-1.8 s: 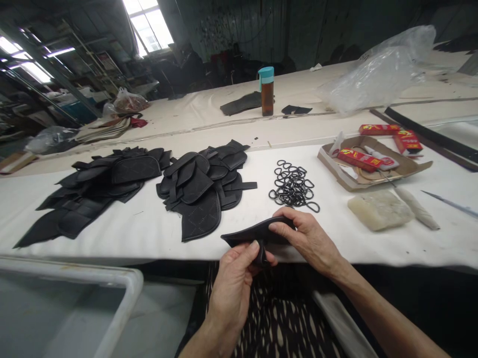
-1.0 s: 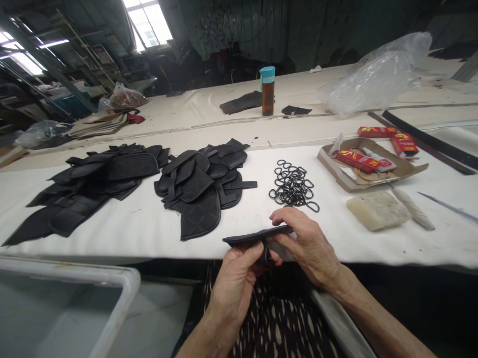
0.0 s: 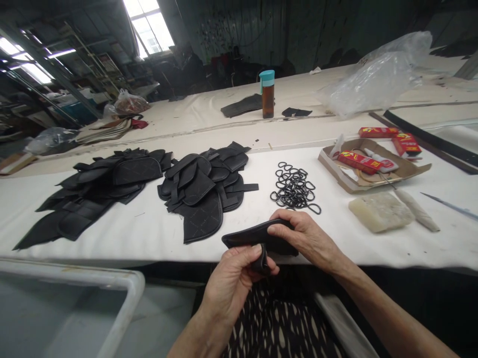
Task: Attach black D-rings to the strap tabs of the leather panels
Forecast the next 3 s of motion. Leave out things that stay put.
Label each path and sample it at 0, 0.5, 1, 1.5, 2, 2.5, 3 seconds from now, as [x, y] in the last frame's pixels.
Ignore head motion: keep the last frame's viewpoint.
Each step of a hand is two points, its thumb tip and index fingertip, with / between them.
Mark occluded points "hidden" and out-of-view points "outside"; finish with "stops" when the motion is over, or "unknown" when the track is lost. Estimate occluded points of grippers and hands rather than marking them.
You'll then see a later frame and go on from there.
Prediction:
left hand: [263, 247]/[269, 254] [265, 240]/[272, 249] [267, 235]/[272, 244] [266, 233]/[272, 242] [267, 235]/[271, 234] [268, 235]/[269, 232] [269, 235]/[266, 225]
right hand: [269, 226]/[272, 234] [272, 224]/[274, 229] [281, 224]/[280, 223] [280, 223]/[279, 223] [270, 250]/[268, 245] [268, 246]/[267, 253] [267, 247]/[273, 256]

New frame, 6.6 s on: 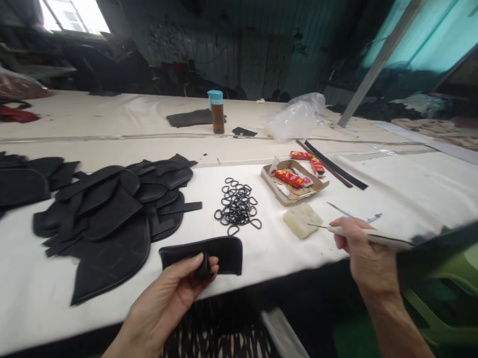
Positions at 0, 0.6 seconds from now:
awl with white wrapped handle: [362, 235] [260, 272]
right hand: [344, 220]/[338, 233] [253, 257]/[244, 262]

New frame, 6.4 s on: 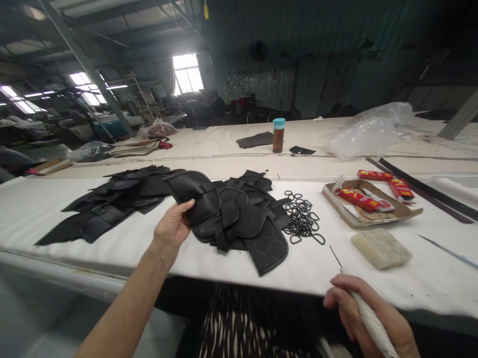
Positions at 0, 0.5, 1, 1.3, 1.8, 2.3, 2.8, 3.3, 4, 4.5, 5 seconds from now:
awl with white wrapped handle: [366, 313] [333, 280] [347, 293] [329, 298] [316, 253] [314, 258] [315, 265] [316, 263] [299, 243] [290, 257] [300, 248]
black leather panel with strap tab: [193, 192] [278, 270] [299, 287] [300, 298] [287, 280] [283, 282] [284, 283] [284, 284] [280, 286] [278, 286] [283, 285]
black D-ring: hidden hidden hidden hidden [306, 234] [303, 253] [309, 262] [310, 264] hidden hidden hidden
left hand: [196, 203]/[199, 195] [275, 280]/[273, 253] [282, 286]/[282, 271] [296, 266]/[297, 267] [282, 249]/[286, 258] [278, 246]/[280, 253] [281, 246]/[281, 250] [281, 245]/[280, 250] [281, 247]/[285, 255] [277, 248]/[278, 238] [279, 249]/[281, 248]
right hand: [333, 291]/[331, 288] [310, 261]/[314, 264] [320, 273]/[327, 278] [310, 285]/[312, 291] [311, 243]/[304, 241] [313, 254]/[306, 257] [318, 262]/[309, 265] [328, 269]/[313, 264] [294, 237]/[291, 237] [289, 249]/[279, 249] [285, 247]/[290, 242]

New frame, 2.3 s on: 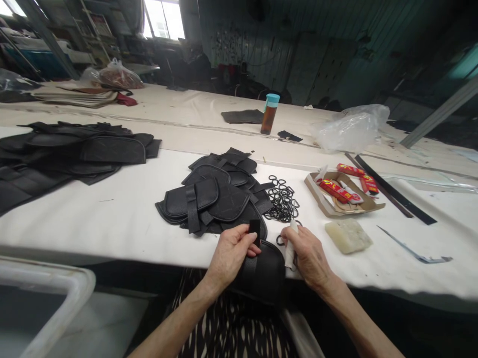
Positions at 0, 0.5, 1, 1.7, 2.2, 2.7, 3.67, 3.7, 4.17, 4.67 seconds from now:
awl with white wrapped handle: [291, 246] [292, 252] [292, 250] [281, 231] [271, 246] [281, 236] [271, 274] [269, 283] [282, 289] [272, 278]
black leather panel with strap tab: [259, 271] [260, 271] [260, 273] [256, 275] [254, 275] [259, 274] [248, 242] [249, 242] [251, 250] [251, 255]
black D-ring: [281, 240] [286, 249] [287, 251] hidden hidden hidden hidden hidden hidden hidden
left hand: [258, 234]/[259, 241] [261, 233]/[260, 237] [261, 233]/[259, 237] [261, 234]/[265, 243] [257, 236]/[258, 224] [259, 236]/[261, 235] [249, 237]/[255, 249] [250, 238]/[255, 250] [255, 245]/[264, 258] unknown
right hand: [291, 241]/[284, 244] [295, 250]/[286, 252] [303, 256]/[290, 251] [276, 225]/[274, 225] [270, 237]/[260, 237] [266, 235]/[271, 229] [259, 264]/[255, 267] [259, 268]/[253, 275] [267, 273]/[266, 273] [262, 266]/[266, 267]

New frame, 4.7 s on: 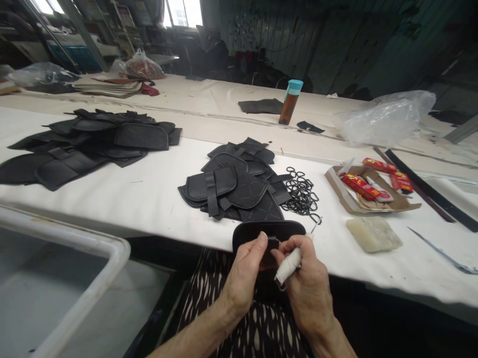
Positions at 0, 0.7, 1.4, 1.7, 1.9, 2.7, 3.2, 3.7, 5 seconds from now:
awl with white wrapped handle: [291, 264] [288, 260] [317, 255] [312, 246] [311, 252] [309, 238] [346, 250] [381, 297] [442, 251]
black leather panel with strap tab: [269, 240] [268, 241] [269, 241] [271, 240] [270, 242] [271, 233] [271, 233] [271, 231] [259, 222]
right hand: [280, 251]/[285, 253] [284, 255]/[284, 253] [297, 245]/[304, 236] [291, 232]/[301, 233] [291, 236]/[302, 238] [290, 227]/[300, 227] [316, 237]/[328, 233] [353, 290]/[351, 271] [408, 229]/[404, 242]

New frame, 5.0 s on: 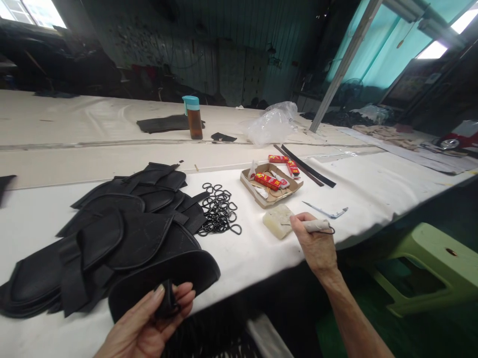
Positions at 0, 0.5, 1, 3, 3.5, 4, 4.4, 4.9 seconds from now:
awl with white wrapped handle: [314, 227] [314, 256] [244, 289] hidden hidden [272, 292] [248, 238] [241, 230]
black leather panel with strap tab: [164, 283] [171, 287] [166, 297] [151, 299] hidden hidden hidden hidden
black leather panel with strap tab: [69, 261] [69, 261] [69, 261] [69, 261] [69, 261] [69, 264] [70, 263] [151, 306]
left hand: [173, 291]/[173, 288] [166, 298]/[173, 295] [162, 304]/[179, 299] [140, 309]/[149, 314] outside [21, 323]/[94, 283] [61, 300]/[74, 289] [156, 272]/[156, 275]
right hand: [293, 217]/[295, 230] [290, 241]/[289, 250] [212, 289]/[215, 286] unknown

